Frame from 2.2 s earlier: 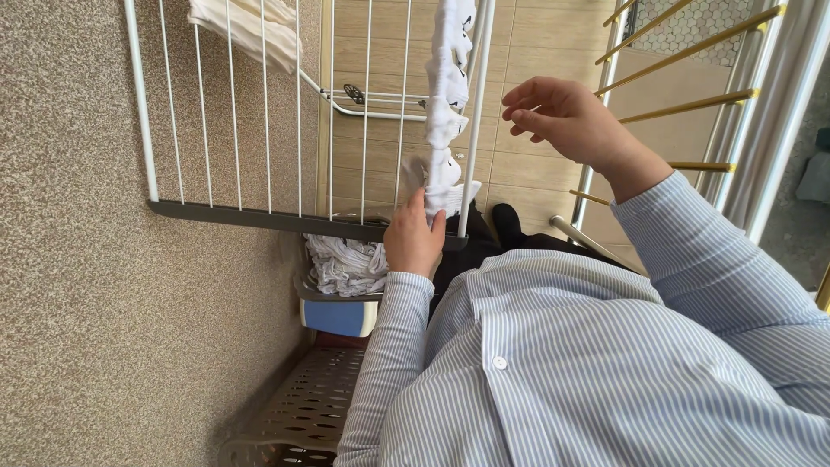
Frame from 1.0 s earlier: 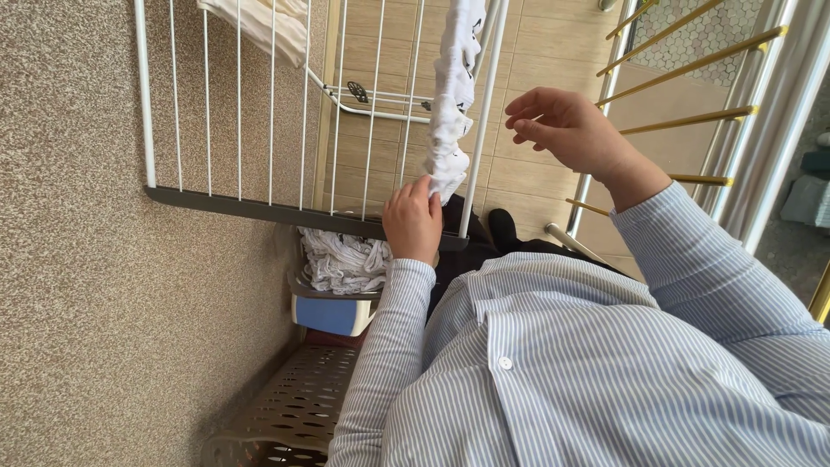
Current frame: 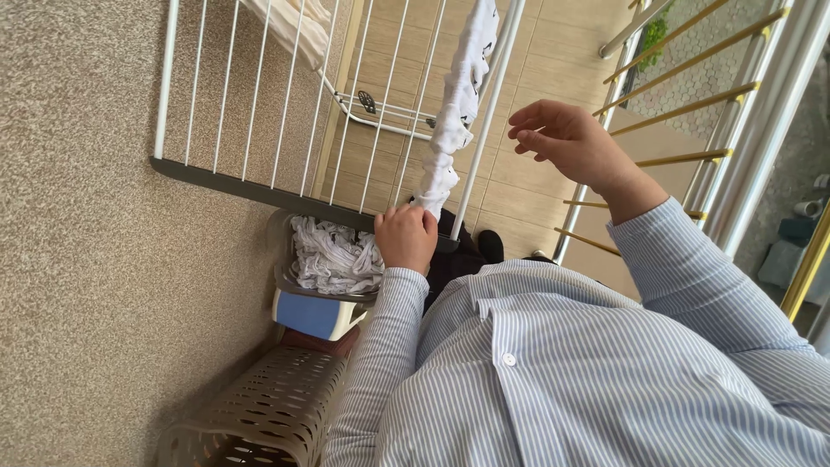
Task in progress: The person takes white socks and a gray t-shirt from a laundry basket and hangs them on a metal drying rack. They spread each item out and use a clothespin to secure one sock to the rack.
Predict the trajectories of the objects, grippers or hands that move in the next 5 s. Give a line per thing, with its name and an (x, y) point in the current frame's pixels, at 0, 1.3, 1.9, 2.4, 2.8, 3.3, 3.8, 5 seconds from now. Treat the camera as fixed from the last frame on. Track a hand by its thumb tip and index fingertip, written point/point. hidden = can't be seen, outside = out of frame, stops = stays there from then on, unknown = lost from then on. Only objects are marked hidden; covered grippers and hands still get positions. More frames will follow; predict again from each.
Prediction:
gray underwear with lettered waistband: hidden hidden (343, 228) (343, 228) (319, 237) (282, 255) (226, 326) (201, 447)
left hand: (426, 215)/(421, 226) outside (166, 430)/(177, 428) (189, 404)/(202, 403) (194, 400)/(205, 398) (181, 399)/(190, 398) (216, 371)/(171, 346) outside/(74, 461)
right hand: (520, 139)/(509, 125) (291, 282)/(293, 284) (300, 299)/(304, 301) (328, 251)/(335, 241) (309, 250)/(311, 247) (285, 271)/(276, 267) (140, 370)/(125, 364) outside

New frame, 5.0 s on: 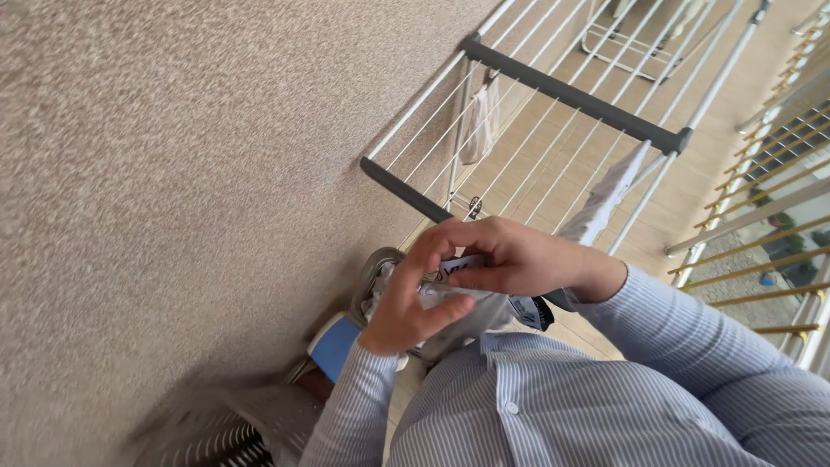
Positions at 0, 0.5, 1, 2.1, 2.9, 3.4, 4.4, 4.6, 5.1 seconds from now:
gray underwear with lettered waistband: (464, 309) (440, 306) (440, 304) (410, 293) (401, 345) (397, 342) (489, 236) (523, 185) (539, 167)
left hand: (476, 298)/(469, 232) (349, 300)/(346, 314) (322, 350)/(323, 341) (320, 372)/(319, 375) (323, 371)/(292, 340) (311, 347)/(311, 341) (492, 292)/(470, 236) (501, 239)/(491, 226) (524, 205)/(511, 189)
right hand: (441, 281)/(427, 271) (532, 269)/(510, 263) (537, 247)/(527, 246) (512, 288)/(505, 276) (488, 287)/(488, 272) (468, 277)/(472, 273) (477, 207)/(465, 188) (531, 150)/(527, 125) (560, 128)/(554, 113)

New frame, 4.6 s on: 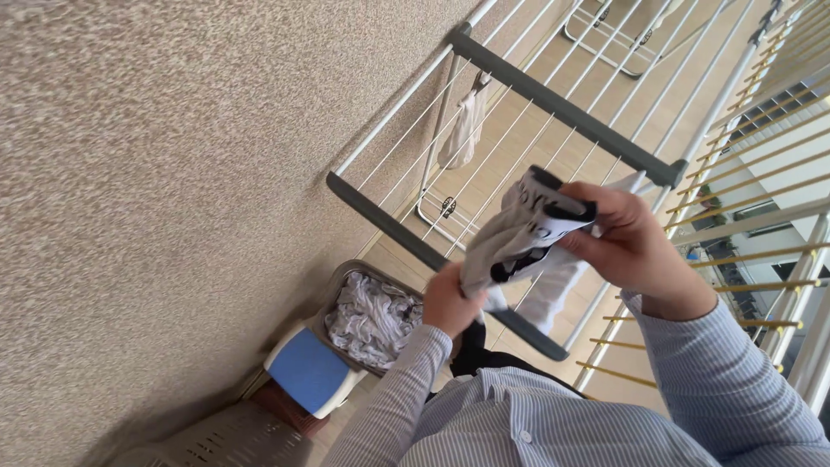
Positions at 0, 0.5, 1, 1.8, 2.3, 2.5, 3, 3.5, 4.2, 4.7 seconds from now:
gray underwear with lettered waistband: (516, 237) (525, 210) (519, 197) (500, 196) (496, 175) (483, 189) (480, 198) (485, 195) (489, 199) (492, 195)
left hand: (487, 295)/(476, 276) (509, 243)/(496, 222) (519, 217)/(493, 190) (468, 188)/(466, 192) (455, 211)/(452, 207) (440, 223)/(446, 209) (472, 214)/(464, 212) (482, 224)/(473, 206) (456, 246)/(455, 239) (411, 245)/(411, 237)
right hand: (546, 242)/(542, 210) (565, 182)/(559, 161) (555, 168)/(547, 156) (576, 115)/(567, 110) (555, 66)/(546, 68) (536, 95)/(526, 100) (519, 145)/(519, 145) (521, 147)/(523, 149) (538, 127)/(534, 126) (517, 187)/(518, 150)

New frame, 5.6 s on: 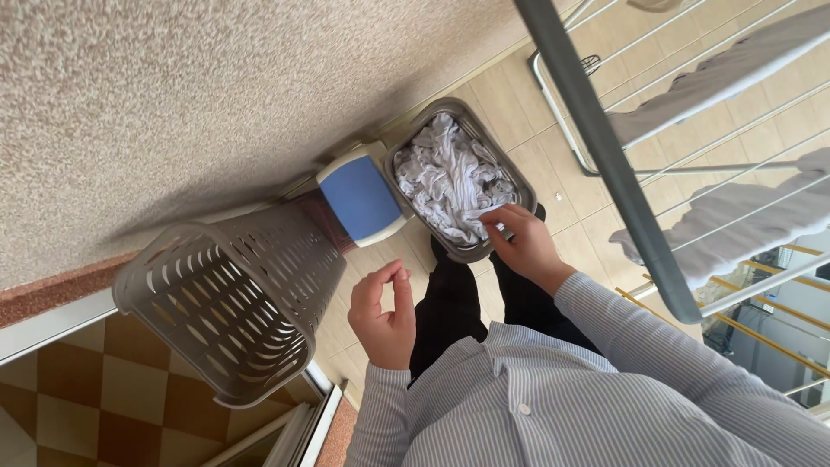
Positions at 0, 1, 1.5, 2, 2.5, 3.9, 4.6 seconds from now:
white ankle sock: hidden (441, 226) (471, 287) (638, 306) outside outside outside
left hand: (400, 271)/(400, 264) (373, 292)/(372, 284) (442, 279)/(441, 262) (555, 289)/(554, 266) (817, 342)/(814, 326) outside outside
right hand: (489, 227)/(481, 222) (447, 238)/(449, 229) (482, 292)/(474, 267) (714, 324)/(727, 284) outside outside outside

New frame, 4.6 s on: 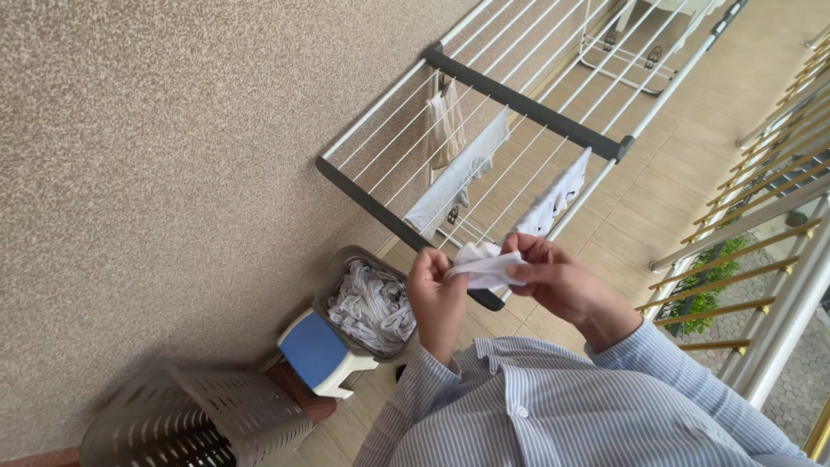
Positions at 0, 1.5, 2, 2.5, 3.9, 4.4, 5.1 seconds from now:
white ankle sock: (486, 269) (506, 281) (512, 252) (498, 223) (528, 110) (537, 131) (543, 156)
left hand: (460, 275)/(447, 274) (486, 289)/(496, 258) (476, 304)/(465, 242) (421, 262)/(412, 227) (529, 196)/(517, 189) (528, 178)/(521, 173) (535, 175)/(530, 168)
right hand: (505, 268)/(510, 260) (500, 240)/(484, 255) (578, 192)/(570, 200) (601, 173)/(593, 185) (550, 101)/(536, 103) (553, 118)/(545, 125) (564, 162)/(556, 167)

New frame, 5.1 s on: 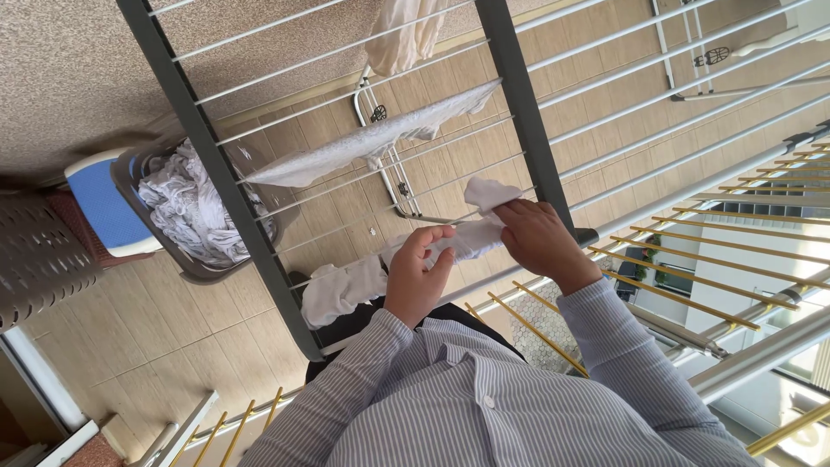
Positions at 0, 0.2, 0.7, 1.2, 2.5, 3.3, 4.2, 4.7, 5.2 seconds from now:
thin white garment: hidden hidden hidden hidden hidden (223, 171) outside outside (68, 164)
left hand: (450, 253)/(453, 235) (446, 251)/(447, 232) (420, 245)/(423, 229) (346, 245)/(348, 229) outside (4, 307)/(14, 299) outside outside outside
right hand: (504, 230)/(494, 219) (502, 227)/(494, 219) (521, 202)/(521, 198) (523, 204)/(524, 191) (106, 292)/(103, 288) (228, 195)/(229, 194) outside outside (58, 211)/(64, 196)

